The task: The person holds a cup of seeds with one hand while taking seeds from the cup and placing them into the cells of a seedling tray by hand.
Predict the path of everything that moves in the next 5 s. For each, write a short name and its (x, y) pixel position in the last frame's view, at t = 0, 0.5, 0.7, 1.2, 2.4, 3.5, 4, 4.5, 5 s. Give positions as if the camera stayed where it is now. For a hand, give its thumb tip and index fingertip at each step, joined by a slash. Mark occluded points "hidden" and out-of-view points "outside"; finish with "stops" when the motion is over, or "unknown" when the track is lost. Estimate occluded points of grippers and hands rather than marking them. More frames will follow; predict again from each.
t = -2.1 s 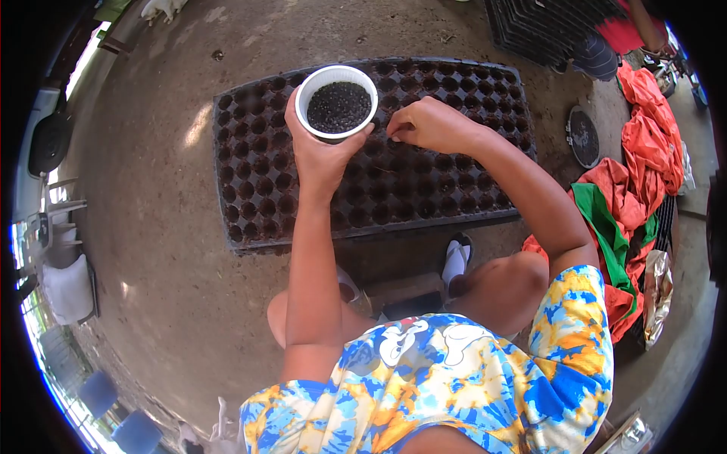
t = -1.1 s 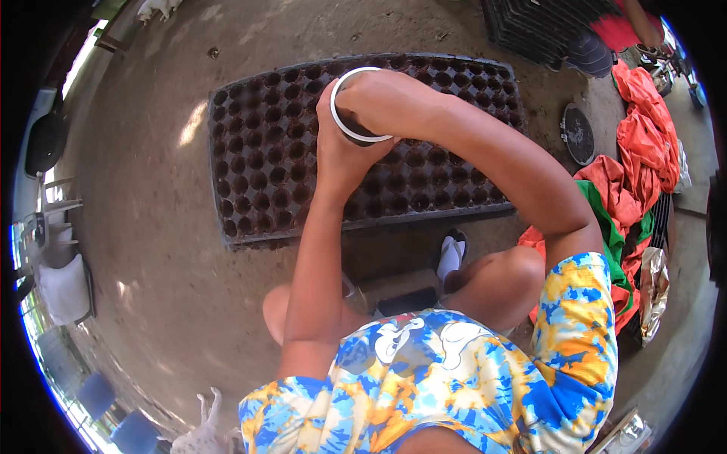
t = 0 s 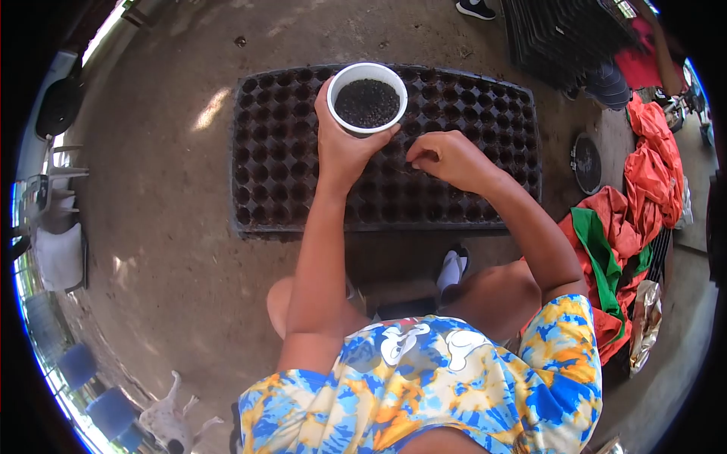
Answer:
white plastic cup of seeds: (367, 99) (364, 98) (370, 102) (388, 110) hidden (398, 113) (371, 100) (374, 103) (378, 105)
left hand: (398, 128)/(339, 78) (397, 128)/(337, 77) (400, 134)/(343, 80) (420, 142)/(368, 81) unknown
right hand: (417, 165)/(409, 158) (397, 167)/(389, 162) (398, 133)/(390, 124) (388, 111)/(384, 105) (421, 189)/(414, 181) (388, 125)/(380, 117) (402, 195)/(399, 188) (394, 207)/(389, 201) (388, 110)/(383, 105)

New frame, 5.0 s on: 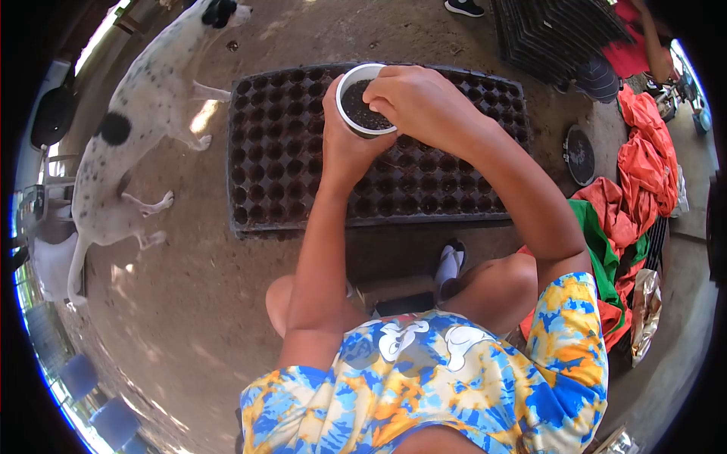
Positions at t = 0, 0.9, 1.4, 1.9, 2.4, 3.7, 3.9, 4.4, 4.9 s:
white plastic cup of seeds: (369, 101) (354, 94) (351, 93) (374, 101) (339, 94) (357, 100) (329, 94) (323, 93) (365, 102)
left hand: (401, 130)/(347, 75) (385, 121)/(327, 75) (381, 119)/(322, 75) (405, 131)/(351, 72) (374, 116)/(313, 77) (390, 125)/(331, 75) (363, 117)/(303, 79) (358, 114)/(296, 79) (399, 134)/(345, 77)
right hand: (379, 104)/(375, 100) (395, 182)/(386, 178) (390, 131)/(383, 126) (367, 107)/(360, 103) (386, 128)/(387, 122) (353, 94)/(348, 91) (375, 89)/(373, 82) (387, 108)/(381, 105) (376, 99)/(370, 93)

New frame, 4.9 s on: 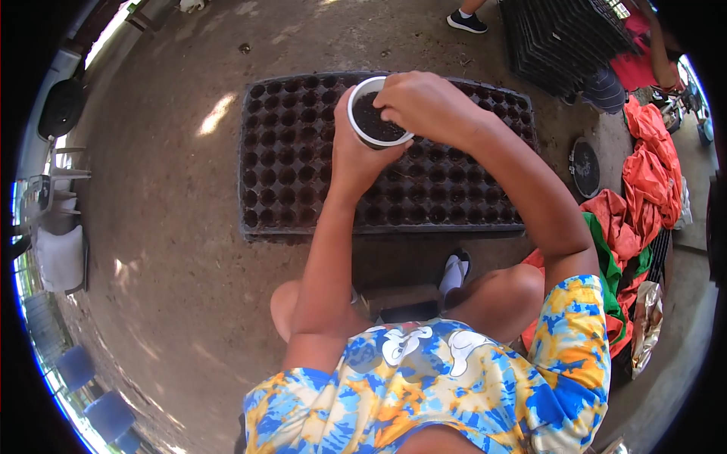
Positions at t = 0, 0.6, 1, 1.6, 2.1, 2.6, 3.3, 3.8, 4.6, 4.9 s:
white plastic cup of seeds: (379, 112) (334, 100) (337, 100) (341, 100) (347, 102) (353, 105) (333, 100) (334, 100) (341, 105) (333, 103)
left hand: (412, 144)/(360, 86) (370, 122)/(307, 84) (371, 121)/(312, 84) (374, 124)/(314, 84) (379, 125)/(321, 84) (385, 128)/(328, 84) (367, 122)/(307, 85) (368, 123)/(308, 85) (376, 127)/(318, 84) (367, 124)/(309, 84)
right hand: (391, 110)/(384, 103) (394, 97)/(392, 92) (398, 107)/(393, 102) (402, 91)/(394, 87) (378, 65)/(371, 58) (351, 80)/(347, 75) (396, 75)/(390, 73) (395, 75)/(389, 72) (343, 120)/(341, 116) (347, 59)/(343, 56)

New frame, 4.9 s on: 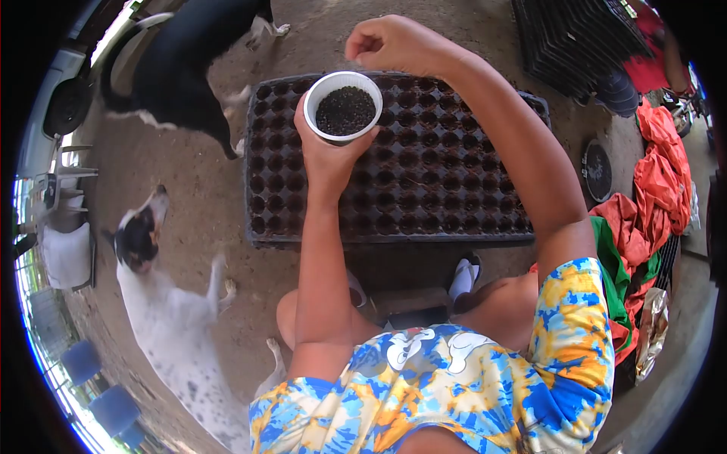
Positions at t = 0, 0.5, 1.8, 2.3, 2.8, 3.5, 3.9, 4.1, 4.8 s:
white plastic cup of seeds: (343, 108) (336, 105) (348, 110) (327, 107) (329, 106) (325, 105) (325, 104) (323, 105) (335, 109)
left hand: (379, 131)/(317, 88) (373, 128)/(309, 90) (386, 133)/(325, 90) (364, 125)/(300, 92) (367, 126)/(300, 90) (362, 123)/(298, 91) (363, 125)/(297, 90) (360, 123)/(295, 91) (374, 130)/(314, 89)
right hand: (357, 61)/(353, 57) (396, 73)/(392, 69) (348, 126)/(339, 120) (376, 84)/(372, 78) (388, 93)/(381, 87) (384, 111)/(376, 106) (383, 109)/(373, 104) (383, 122)/(373, 117) (356, 107)/(356, 100)

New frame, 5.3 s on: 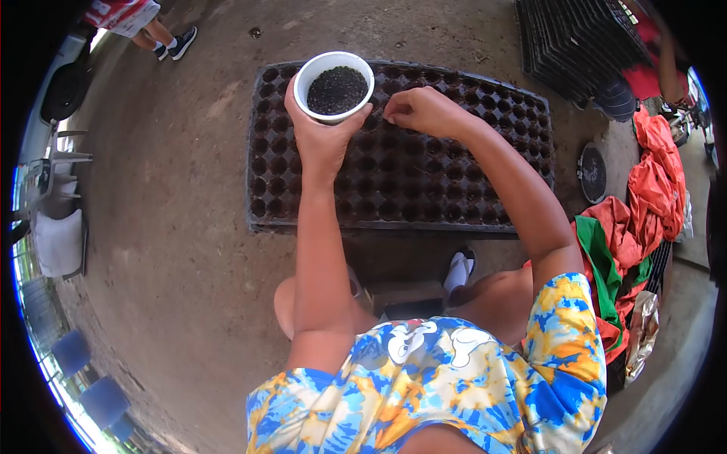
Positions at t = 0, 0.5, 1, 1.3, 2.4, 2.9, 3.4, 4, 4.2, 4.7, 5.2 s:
white plastic cup of seeds: (334, 87) (334, 88) (364, 103) (314, 97) hidden (338, 91) (358, 97) (329, 89) stops
left hand: (370, 108)/(308, 72) (373, 110)/(308, 72) (401, 131)/(344, 76) (352, 128)/(286, 79) unknown
right hand: (393, 120)/(390, 115) (399, 116)/(393, 111) (362, 103)/(353, 95) (390, 126)/(388, 119) (392, 162)/(387, 154) (406, 115)/(398, 111) (353, 97)/(346, 98) (394, 180)/(387, 175) stops

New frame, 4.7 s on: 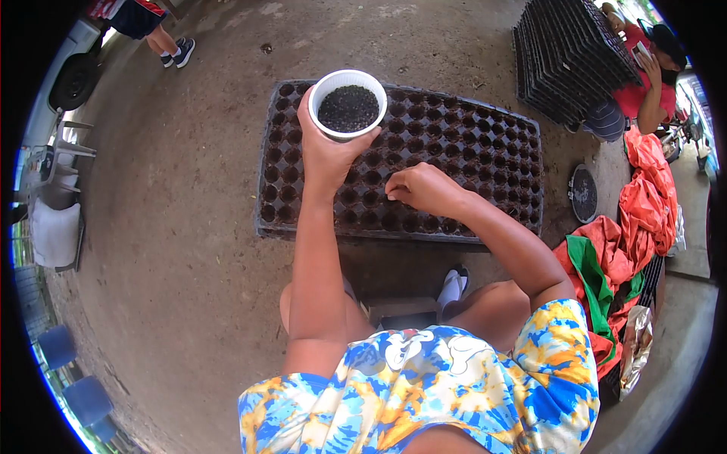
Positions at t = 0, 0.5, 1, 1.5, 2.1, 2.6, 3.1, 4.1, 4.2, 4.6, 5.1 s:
white plastic cup of seeds: (348, 106) (346, 104) (347, 104) (347, 104) (353, 108) (356, 109) (348, 105) (365, 111) (365, 110) (352, 106) (347, 103)
left hand: (379, 131)/(323, 86) (379, 132)/(320, 86) (379, 131)/(322, 85) (379, 131)/(321, 85) (385, 134)/(330, 86) (394, 134)/(336, 85) (381, 131)/(323, 87) (401, 140)/(348, 84) (400, 140)/(349, 83) (386, 134)/(331, 86) (379, 130)/(320, 86)
right hand: (395, 195)/(391, 191) (396, 195)/(391, 192) (373, 196)/(366, 190) (376, 205)/(365, 202) (367, 124)/(365, 117) (361, 103)/(353, 99) (395, 217)/(388, 213) (367, 119)/(358, 119) (368, 118)/(357, 119) (364, 129)/(357, 123) (377, 222)/(366, 217)

